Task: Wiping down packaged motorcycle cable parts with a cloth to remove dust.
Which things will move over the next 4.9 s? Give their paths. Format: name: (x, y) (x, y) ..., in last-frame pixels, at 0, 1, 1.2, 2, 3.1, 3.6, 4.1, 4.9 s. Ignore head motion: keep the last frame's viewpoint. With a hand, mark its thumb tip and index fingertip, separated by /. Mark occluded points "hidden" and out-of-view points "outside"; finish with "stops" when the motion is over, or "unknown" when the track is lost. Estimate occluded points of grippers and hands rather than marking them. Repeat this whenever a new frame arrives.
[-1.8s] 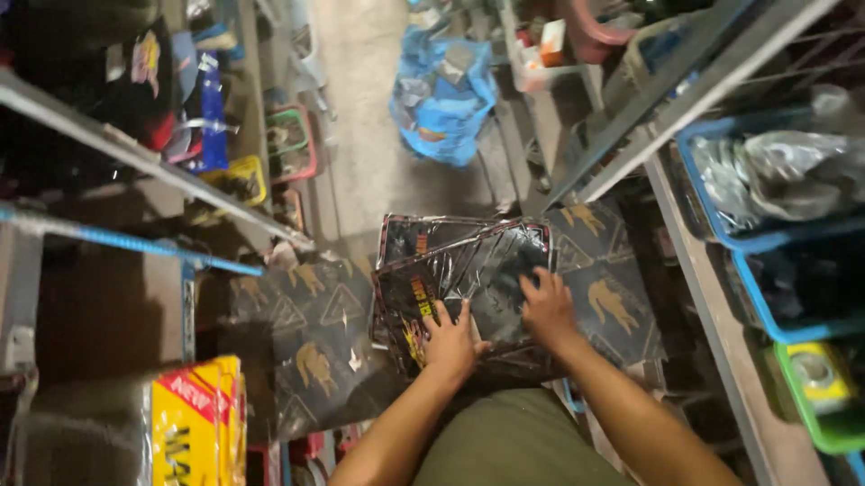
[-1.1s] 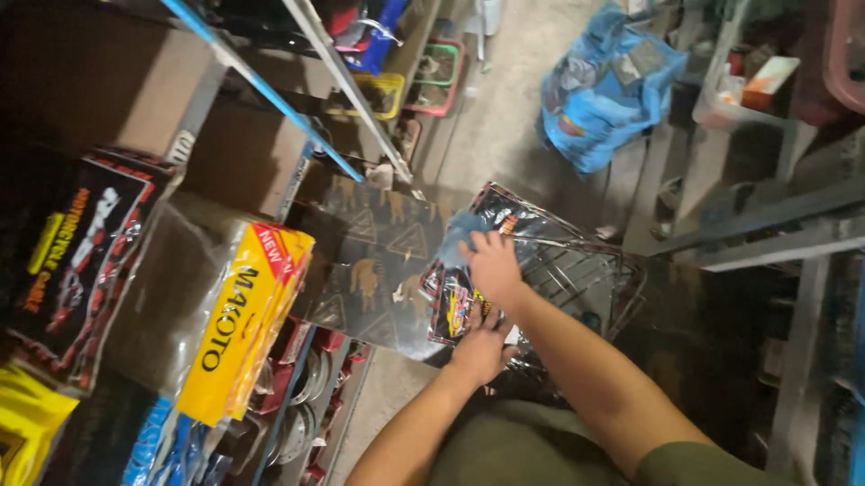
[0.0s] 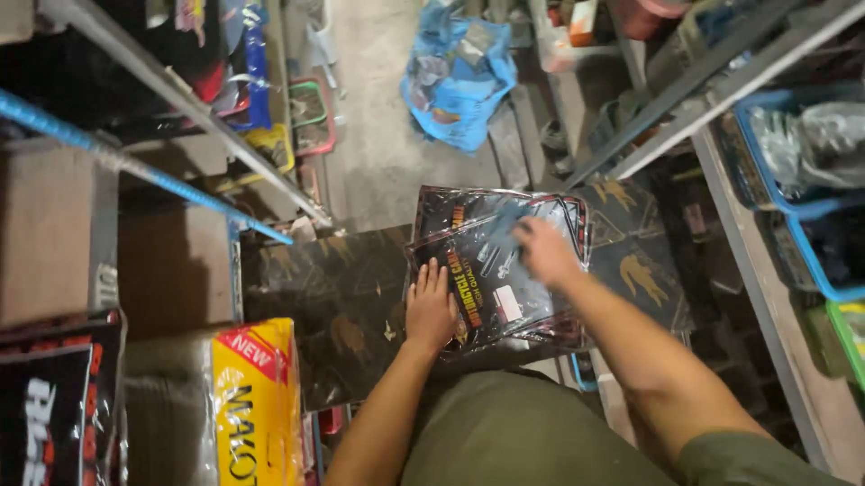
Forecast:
blue-grey wiping cloth: (508, 223) (517, 290) (557, 256) (423, 271) (432, 246) (522, 287) (498, 267) (504, 265)
black motorcycle cable packet: (497, 281) (512, 264) (510, 259) (511, 266) (508, 261) (505, 263) (516, 257) (520, 273)
left hand: (451, 300)/(444, 269) (458, 293)/(452, 263) (513, 318)/(505, 282) (523, 332)/(514, 311) (422, 267)/(421, 253) (483, 287)/(469, 255) (489, 298)/(473, 253) (500, 318)/(450, 287)
right hand: (526, 251)/(513, 233) (537, 319)/(526, 302) (565, 285)/(557, 262) (452, 290)/(427, 278) (444, 282)/(426, 268) (524, 310)/(529, 308) (494, 299)/(489, 277) (517, 285)/(511, 282)

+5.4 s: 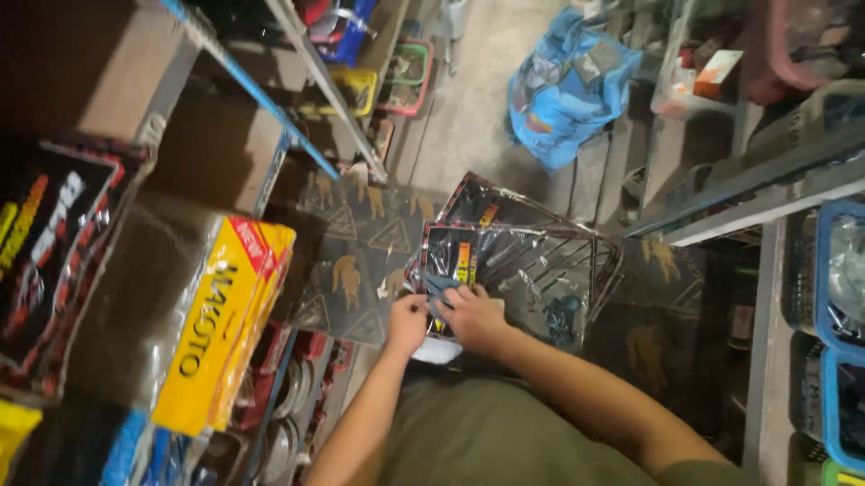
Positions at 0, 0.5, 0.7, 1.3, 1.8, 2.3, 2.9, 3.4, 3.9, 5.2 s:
blue-grey wiping cloth: (443, 289) (554, 240) (484, 214) (437, 192) (443, 283) (553, 294) (586, 222) (546, 224) (522, 255) (562, 263)
black motorcycle cable packet: (507, 283) (496, 262) (494, 257) (483, 251) (490, 249) (521, 256) (515, 263) (515, 264) (497, 254) (512, 268)
left hand: (426, 308)/(426, 299) (419, 289)/(417, 259) (415, 286)/(414, 257) (369, 268)/(369, 243) (432, 227)/(437, 194) (501, 303)/(509, 269) (516, 315)/(511, 282) (525, 321)/(512, 291) (454, 263)/(453, 241) (480, 293)/(476, 271)
right hand: (451, 320)/(439, 304) (533, 272)/(536, 243) (471, 251)/(466, 217) (441, 227)/(421, 207) (422, 313)/(413, 289) (524, 318)/(536, 293) (562, 258)/(563, 228) (535, 260)/(530, 233) (505, 286)/(505, 260) (544, 287)/(549, 263)

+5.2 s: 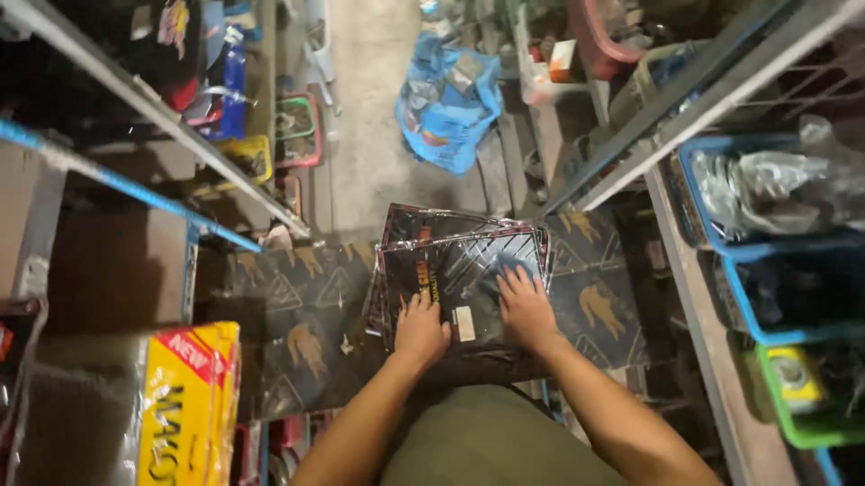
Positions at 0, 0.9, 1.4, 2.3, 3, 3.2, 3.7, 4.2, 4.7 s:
blue-grey wiping cloth: (510, 271) (404, 312) (374, 294) (413, 296) (514, 280) (526, 234) (435, 236) (443, 231) (433, 257)
black motorcycle cable packet: (466, 290) (461, 302) (468, 291) (471, 279) (463, 268) (477, 265) (481, 264) (465, 274) (477, 272)
left hand: (446, 327)/(435, 306) (464, 391)/(447, 361) (383, 332)/(384, 323) (408, 271)/(406, 264) (454, 293)/(437, 258) (491, 308)/(480, 269) (486, 309)/(442, 286) (440, 324)/(409, 301) (421, 287)/(415, 255)
right hand: (502, 299)/(499, 275) (418, 323)/(406, 320) (406, 323)/(385, 316) (406, 321)/(407, 300) (512, 310)/(514, 283) (524, 260)/(529, 235) (447, 270)/(430, 248) (462, 262)/(445, 241) (432, 295)/(423, 283)

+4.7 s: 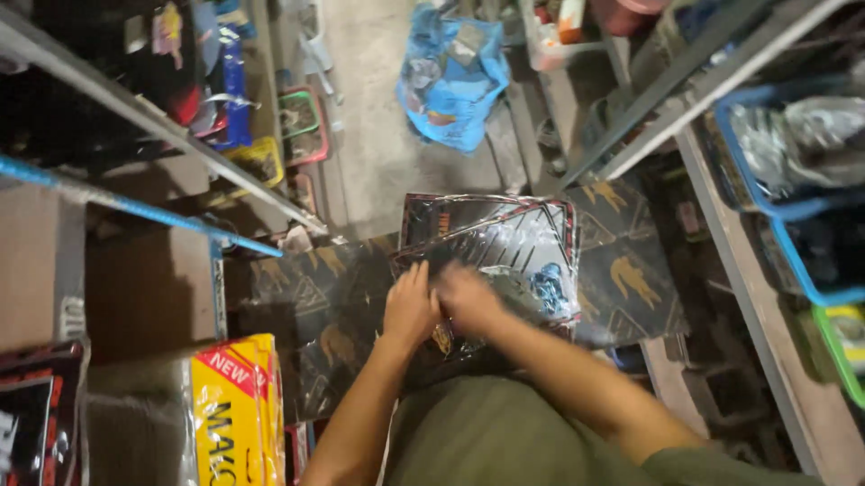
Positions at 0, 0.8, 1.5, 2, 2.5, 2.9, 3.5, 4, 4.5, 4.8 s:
blue-grey wiping cloth: (443, 262) (440, 318) (522, 224) (439, 275) (510, 217) (439, 279) (525, 280) (496, 249) (438, 237) (410, 273)
black motorcycle cable packet: (489, 273) (482, 271) (475, 278) (476, 283) (473, 283) (478, 269) stops
left hand: (434, 295)/(424, 263) (428, 287)/(422, 256) (477, 315)/(452, 288) (483, 340)/(457, 316) (468, 326)/(454, 311) (425, 282)/(421, 255) (427, 292)/(424, 259) (438, 301)/(429, 269) (488, 339)/(475, 308) (486, 334)/(476, 321)
right hand: (446, 301)/(436, 290) (439, 353)/(426, 340) (525, 260)/(515, 233) (464, 298)/(443, 296) (513, 255)/(501, 226) (421, 316)/(414, 295) (509, 318)/(514, 291) (501, 285)/(492, 268) (455, 269)/(435, 261) (446, 305)/(414, 290)

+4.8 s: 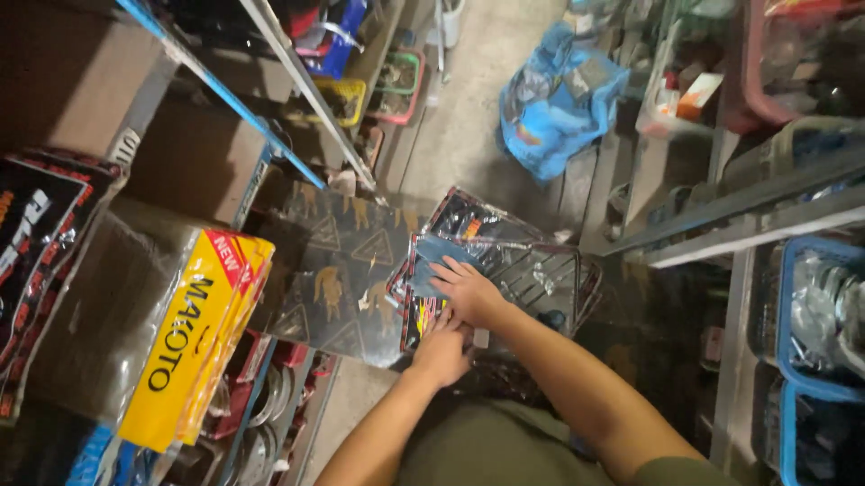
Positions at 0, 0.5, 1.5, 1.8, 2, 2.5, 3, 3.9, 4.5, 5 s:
blue-grey wiping cloth: (437, 263) (559, 251) (535, 325) (547, 280) (450, 264) (495, 245) (507, 252) (503, 283) (518, 305) (547, 256)
black motorcycle cable packet: (495, 297) (485, 295) (492, 294) (486, 293) (495, 292) (487, 301) (495, 298) (482, 285) (495, 284) (486, 283)
left hand: (472, 352)/(470, 336) (453, 341)/(462, 318) (450, 289)/(460, 261) (449, 328)/(461, 307) (465, 370)/(460, 349) (470, 360)/(465, 328) (474, 366)/(471, 326) (467, 278)/(477, 260) (470, 297)/(482, 268) (442, 273)/(418, 241)
right hand: (453, 308)/(431, 280) (551, 270)/(553, 258) (510, 353)/(527, 330) (517, 306)/(528, 286) (452, 297)/(442, 275) (501, 282)/(498, 260) (495, 294)/(504, 259) (484, 314)/(489, 288) (506, 331)/(513, 308) (540, 288)/(545, 261)

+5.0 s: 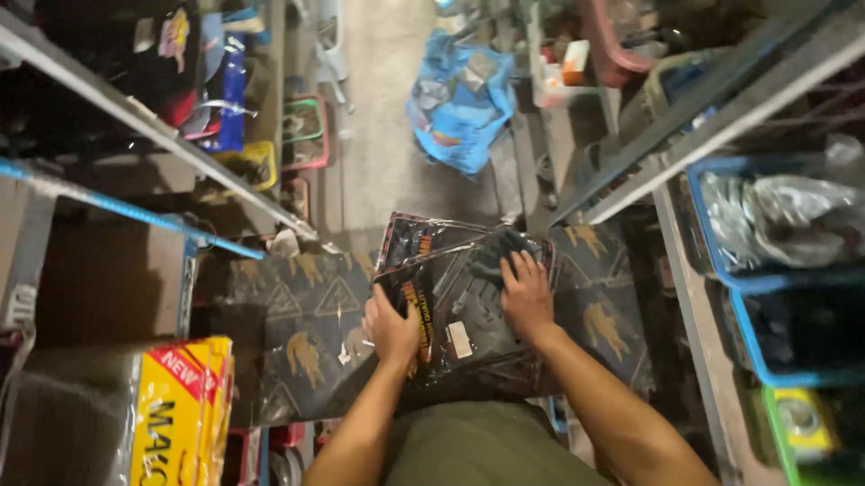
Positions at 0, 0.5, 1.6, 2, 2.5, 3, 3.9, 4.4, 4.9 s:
blue-grey wiping cloth: (503, 254) (403, 289) (518, 257) (395, 349) (490, 308) (435, 270) (492, 257) (407, 349) (509, 315)
black motorcycle cable packet: (457, 301) (458, 304) (450, 307) (450, 304) (450, 298) (452, 318) (446, 321) (452, 308) (454, 308)
left hand: (412, 308)/(377, 286) (425, 354)/(411, 334) (419, 352)/(414, 357) (418, 296)/(414, 289) (453, 365)/(450, 338) (464, 391)/(457, 374) (460, 393)/(450, 372) (420, 315)/(422, 290) (435, 321)/(432, 297)
right hand: (508, 286)/(503, 259) (432, 315)/(407, 299) (509, 296)/(511, 263) (393, 377)/(382, 364) (479, 349)/(485, 324) (447, 308)/(429, 282) (493, 302)/(483, 273) (392, 369)/(389, 358) (496, 345)/(501, 321)

